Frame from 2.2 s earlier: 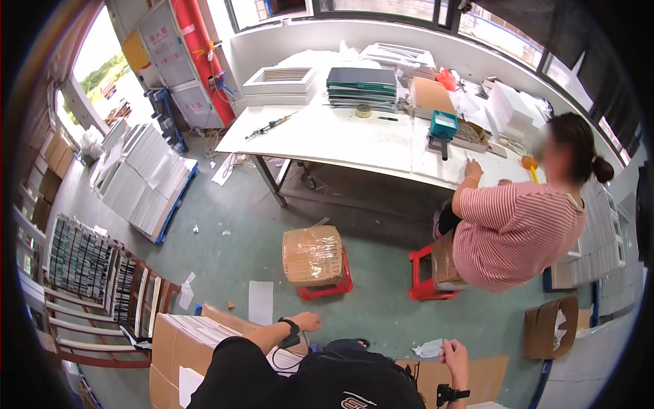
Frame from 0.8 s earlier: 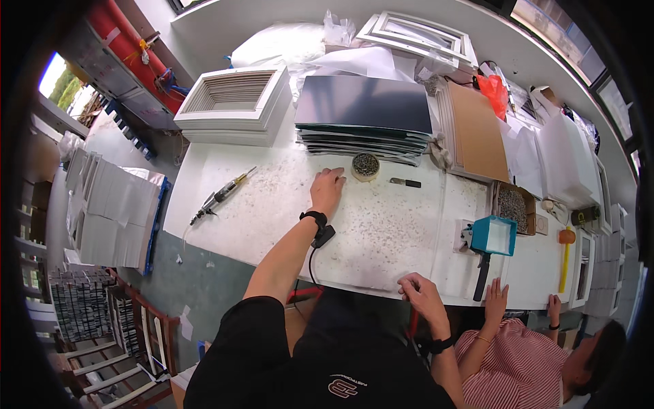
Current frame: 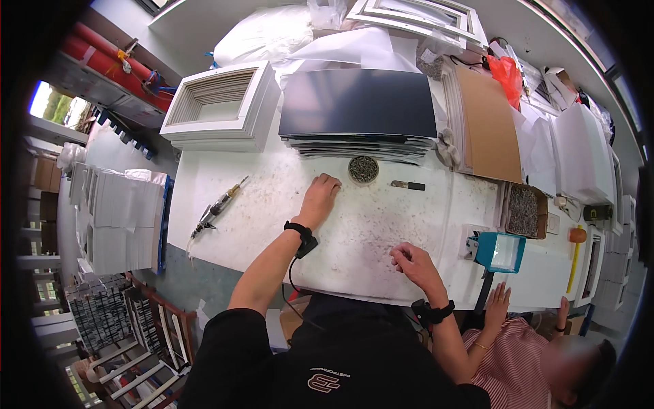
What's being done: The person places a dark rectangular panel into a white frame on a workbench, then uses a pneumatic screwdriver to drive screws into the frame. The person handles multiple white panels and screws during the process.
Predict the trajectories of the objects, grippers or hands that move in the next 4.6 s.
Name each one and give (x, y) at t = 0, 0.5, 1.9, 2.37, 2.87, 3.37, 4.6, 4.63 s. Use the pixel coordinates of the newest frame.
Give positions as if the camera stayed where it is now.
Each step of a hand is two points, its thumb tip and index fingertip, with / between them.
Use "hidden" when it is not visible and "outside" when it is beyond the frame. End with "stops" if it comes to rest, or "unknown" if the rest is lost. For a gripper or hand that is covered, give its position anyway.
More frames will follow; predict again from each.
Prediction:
white rectangular frame: (217, 100) (217, 100) (236, 206) (320, 238) (332, 234) stops
dark rectangular panel: (357, 102) (357, 102) (357, 102) (357, 102) (357, 102) (360, 101) (374, 97) (373, 97)
left hand: (337, 188)/(338, 185) (348, 169)/(347, 166) (256, 276)/(265, 248) (340, 293)/(357, 276) (322, 180)/(310, 151) (330, 128)/(301, 111) (351, 136)/(322, 111) (351, 137)/(322, 112)
right hand: (394, 253)/(394, 255) (399, 251)/(398, 256) (314, 229)/(315, 226) (392, 260)/(391, 262) (435, 181)/(437, 173) (454, 115)/(456, 110) (463, 91)/(464, 99) (463, 90)/(464, 98)

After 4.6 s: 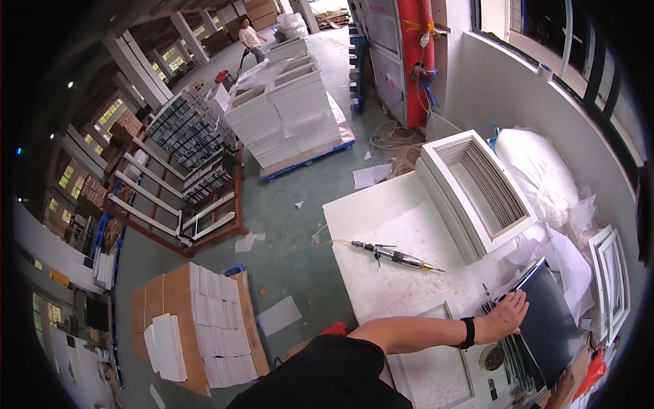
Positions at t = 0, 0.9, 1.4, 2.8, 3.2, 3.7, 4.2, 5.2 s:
dark rectangular panel: (547, 322) (555, 329) (549, 332) (541, 326) (565, 321) (576, 340) (576, 384) hidden
left hand: (515, 334)/(525, 302) (515, 329)/(525, 302) (510, 327)/(522, 301) (510, 389)/(528, 380) (510, 386)/(530, 379) (482, 354)/(502, 332) (443, 364)/(460, 348) (429, 365)/(448, 353)
right hand: (572, 364)/(566, 367) (569, 370)/(568, 368) (546, 385)/(547, 380) (573, 341)/(569, 346) (608, 327)/(603, 330) unknown

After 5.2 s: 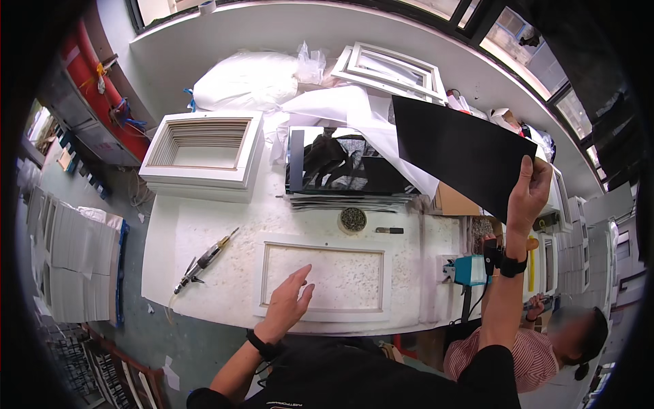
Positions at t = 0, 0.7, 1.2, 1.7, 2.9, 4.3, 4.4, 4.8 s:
dark rectangular panel: (462, 153) (448, 123) (335, 279) (342, 289) (328, 281) (319, 277) stops
left hand: (312, 288)/(309, 266) (284, 279)/(273, 256) (260, 276)/(267, 275) (264, 286)/(264, 281) (257, 284)/(253, 269) (356, 284)/(362, 257) (355, 280)/(361, 254) (300, 296)/(305, 260)
right hand: (527, 159)/(527, 162) (523, 152)/(523, 156) (411, 253)/(409, 258) (404, 276)/(400, 278) (389, 266)/(385, 268) (375, 287)/(384, 264) (374, 291)/(385, 264) (365, 305)/(377, 269)

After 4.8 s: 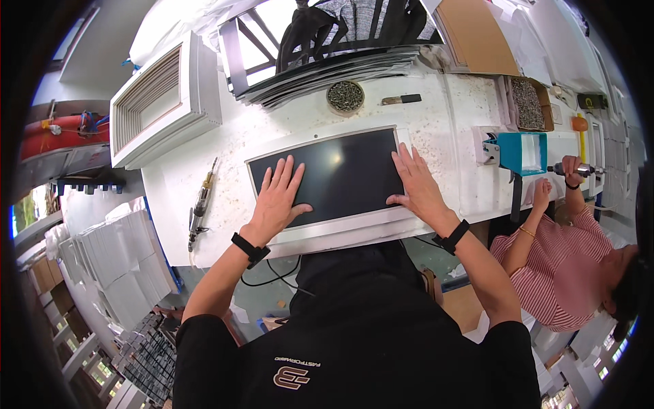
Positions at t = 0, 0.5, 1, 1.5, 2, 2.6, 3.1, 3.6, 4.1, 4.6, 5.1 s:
dark rectangular panel: (327, 178) (316, 178) stops
teal glue roller: (520, 154) (520, 154) (520, 154) (511, 149) (532, 151) (432, 142) (419, 141) (399, 142) (321, 141) (259, 141) (407, 130)
left hand: (309, 209)/(300, 165) (272, 221)/(258, 169) (293, 209)/(280, 163) (480, 168)/(474, 127) (483, 162)/(474, 130) (262, 217)/(261, 212) (249, 213)/(232, 203) (250, 211)/(235, 201) stops
right hand: (390, 202)/(396, 154) (372, 212)/(380, 153) (420, 199)/(430, 174) (503, 175)/(512, 178) (526, 176)/(531, 178) (448, 164)/(447, 155) (440, 157)/(441, 150) (420, 157)/(424, 149) (342, 161)/(344, 148) (278, 161)/(279, 150) (418, 160)/(414, 150)

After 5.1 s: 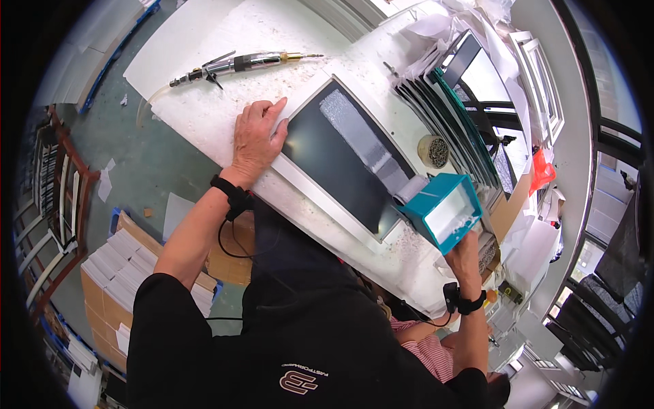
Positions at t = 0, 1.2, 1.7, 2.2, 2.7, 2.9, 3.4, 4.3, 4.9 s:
teal glue roller: (442, 212) (343, 167) (357, 123) (414, 219) (494, 274) (491, 283) (477, 285) (471, 281) (471, 281)
left hand: (283, 123)/(284, 100) (264, 110)/(267, 85) (280, 113)/(280, 92) (274, 113)/(275, 91) (266, 108)/(270, 93) (265, 107)/(269, 91) (258, 103)/(262, 89) (475, 253)/(495, 232) (478, 204)/(491, 206)
right hand: (438, 237)/(440, 229) (358, 199)/(368, 196) (359, 158)/(368, 153) (411, 245)/(414, 243) (467, 284)/(463, 286) (465, 291)/(469, 293) (451, 291)/(462, 292) (446, 300)/(455, 302) (411, 313)/(422, 309)

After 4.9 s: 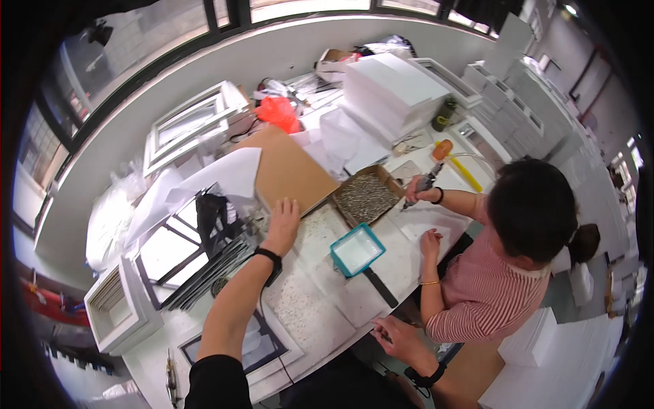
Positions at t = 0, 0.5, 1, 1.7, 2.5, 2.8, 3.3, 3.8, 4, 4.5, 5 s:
white and brown backing board: (290, 172) (240, 128) (200, 269) (243, 372) (313, 395) (305, 406) (249, 389) (244, 324) (239, 325) (239, 324) (222, 358)
left hand: (289, 220)/(292, 201) (214, 164)/(211, 151) (207, 315)/(190, 300) (229, 395)/(237, 383) outside/(272, 399) outside/(272, 406) (205, 403)/(215, 395) (203, 402)/(206, 397) (209, 400)/(206, 397) (211, 401)/(208, 399) (218, 400)/(211, 394)
right hand: (375, 334)/(374, 321) (365, 339)/(364, 330) (341, 316)/(352, 264) (376, 334)/(381, 318) (400, 359)/(391, 344) (378, 373)/(364, 361) (333, 364)/(331, 343) (288, 323)/(287, 300) (278, 321)/(277, 299) stops

